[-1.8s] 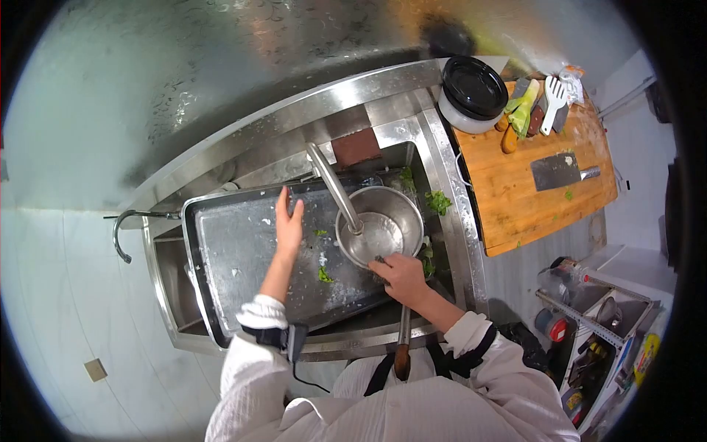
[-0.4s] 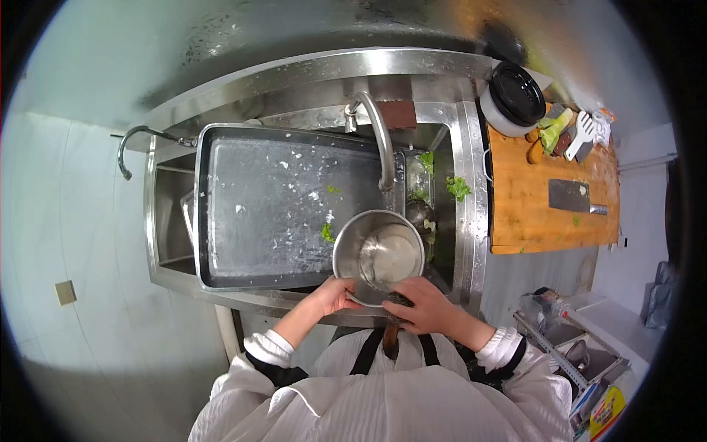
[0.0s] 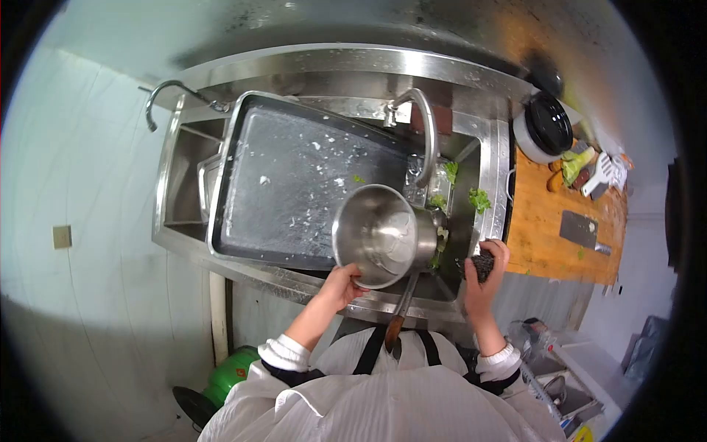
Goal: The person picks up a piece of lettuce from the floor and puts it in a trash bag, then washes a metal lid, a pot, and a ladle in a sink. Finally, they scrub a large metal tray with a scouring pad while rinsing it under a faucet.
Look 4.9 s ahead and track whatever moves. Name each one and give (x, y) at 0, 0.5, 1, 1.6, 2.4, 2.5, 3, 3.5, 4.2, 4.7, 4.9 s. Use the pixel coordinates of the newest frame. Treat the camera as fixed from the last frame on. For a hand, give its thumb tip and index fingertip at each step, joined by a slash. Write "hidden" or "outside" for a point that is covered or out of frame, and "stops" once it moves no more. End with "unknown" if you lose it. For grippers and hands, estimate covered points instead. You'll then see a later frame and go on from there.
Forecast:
small steel pot: (381, 235) (430, 262) (174, 202) (205, 178) (209, 167) stops
long steel ladle with wooden handle: (408, 293) (408, 293) (408, 293) (408, 293) (415, 279) (419, 279) (427, 272) (430, 236) (433, 217) (413, 236) (404, 229)
steel wool scouring pad: (479, 265) (463, 270) (448, 274) (446, 294) (420, 280) (422, 280) (421, 273) (425, 266) (428, 257) (430, 278) (417, 272)
thick curved steel faucet: (426, 119) (426, 119) (426, 119) (426, 119) (426, 119) (426, 119) (426, 119) (426, 119) (396, 142) (425, 128) (425, 128)
left hand: (357, 266)/(360, 258) (391, 295)/(399, 315) (156, 231)/(157, 227) (195, 191)/(203, 192) (397, 275)/(392, 275) (418, 282)/(413, 287) (414, 274)/(419, 280) (388, 151)/(376, 146) (382, 138)/(378, 144) (388, 195)/(397, 195) (389, 179)/(397, 185)
right hand: (469, 262)/(483, 246) (473, 256)/(480, 243) (444, 268)/(454, 258) (440, 292)/(459, 275) (411, 262)/(412, 268) (417, 260)/(417, 265) (421, 255)/(415, 261) (419, 250)/(416, 246) (420, 249)/(417, 244) (418, 277)/(415, 276) (404, 275)/(404, 272)

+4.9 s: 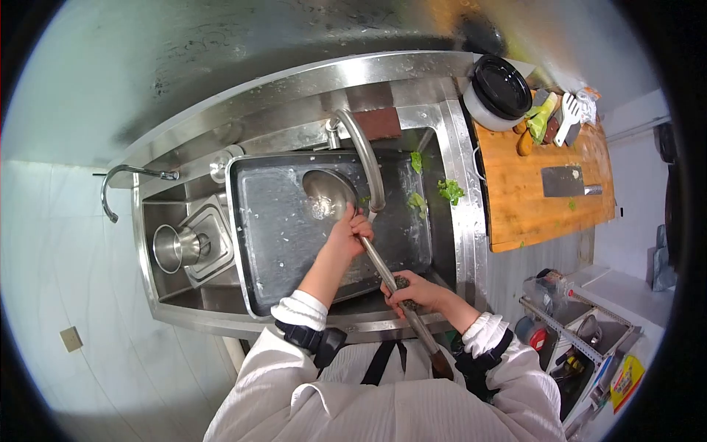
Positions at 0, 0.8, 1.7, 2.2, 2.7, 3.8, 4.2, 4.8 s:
long steel ladle with wooden handle: (374, 260) (419, 248) (407, 252) (398, 248) (384, 258) (334, 291) (343, 272) (350, 262)
steel wool scouring pad: (403, 293) (442, 290) (439, 302) (430, 291) (356, 176) hidden hidden (387, 188)
left hand: (349, 204)/(359, 208) (359, 171)/(375, 180) (367, 182)/(357, 178) (375, 207)/(377, 200) (381, 207)/(371, 206) (365, 241)/(360, 255) (355, 215)/(358, 238) (370, 227)/(354, 242)
right hand: (390, 301)/(390, 296) (438, 295)/(446, 281) (429, 310)/(430, 304) (416, 296)/(414, 296) (359, 186)/(349, 168) (361, 217)/(358, 210) (361, 217)/(359, 209) (374, 185)/(368, 174)

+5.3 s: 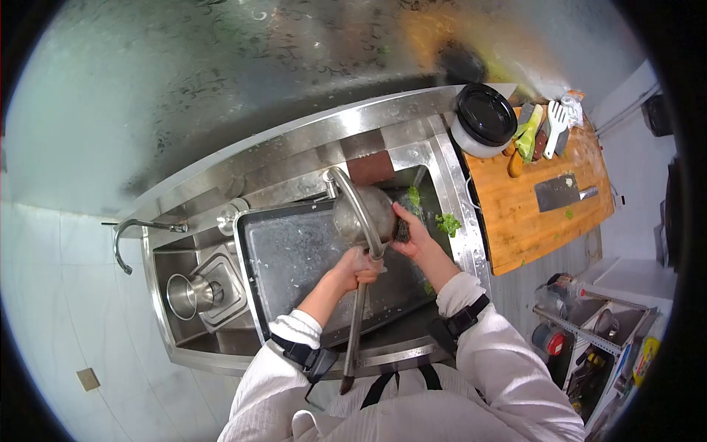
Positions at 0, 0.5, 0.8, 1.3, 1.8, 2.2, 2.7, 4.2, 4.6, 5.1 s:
long steel ladle with wooden handle: (360, 287) (377, 251) (376, 230) (369, 281) (335, 320) (217, 350) (222, 362) hidden hidden (266, 384)
steel wool scouring pad: (402, 229) (437, 197) (450, 189) (390, 219) (388, 256) (414, 274) (416, 277) (425, 304) (424, 270) (337, 280)
left hand: (376, 248)/(369, 261) (376, 280)/(370, 288) (346, 288)/(334, 288) (383, 260)/(378, 266) (345, 307)/(344, 325) (235, 371)/(233, 371) (234, 358)/(229, 356) (335, 198)/(328, 205) (295, 247)/(291, 246) (254, 309)/(252, 305)
right hand: (393, 204)/(385, 206) (444, 165)/(436, 167) (463, 157)/(454, 155) (380, 214)/(385, 202) (385, 257)/(386, 244) (408, 278)/(412, 269) (408, 282)/(413, 272) (421, 292)/(425, 291) (424, 260)/(427, 256) (345, 288)/(346, 277)

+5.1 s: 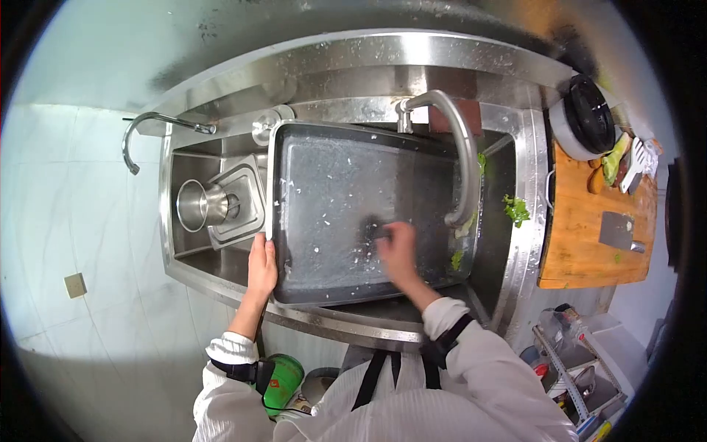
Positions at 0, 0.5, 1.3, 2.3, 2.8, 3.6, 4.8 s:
steel wool scouring pad: (377, 231) (451, 230) (443, 262) (456, 260) (283, 293) (355, 257) (446, 185)
right hand: (384, 243)/(388, 230) (456, 225)/(456, 220) (445, 264)/(443, 263) (452, 264)/(450, 261) (289, 292)/(290, 289) (371, 274)/(369, 265) (440, 184)/(449, 168)

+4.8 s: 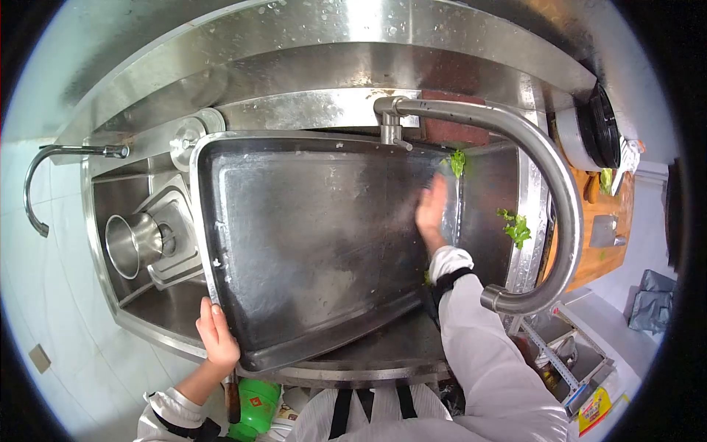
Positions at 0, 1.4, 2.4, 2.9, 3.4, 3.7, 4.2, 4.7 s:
steel wool scouring pad: (425, 193) (378, 173) (293, 229) (280, 158) (388, 196) (211, 174) (443, 203) (230, 230)
right hand: (418, 192)/(427, 173) (379, 183)/(382, 170) (305, 248)/(299, 232) (297, 174)/(290, 162) (385, 206)/(383, 187) (216, 196)/(206, 173) (438, 199)/(442, 191) (233, 245)/(219, 232)

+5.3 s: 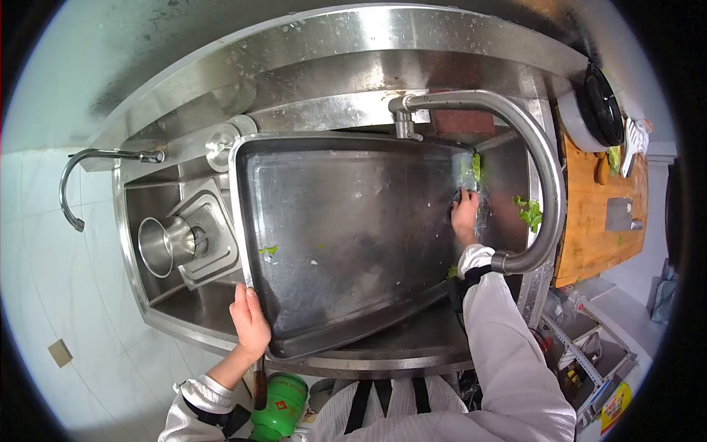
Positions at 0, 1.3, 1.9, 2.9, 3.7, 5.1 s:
steel wool scouring pad: (460, 199) (247, 169) (459, 203) (401, 206) (438, 249) (422, 278)
right hand: (455, 202)/(463, 188) (255, 182)/(248, 168) (454, 209)/(460, 198) (405, 212)/(408, 199) (444, 252)/(441, 249) (423, 284)/(421, 284)

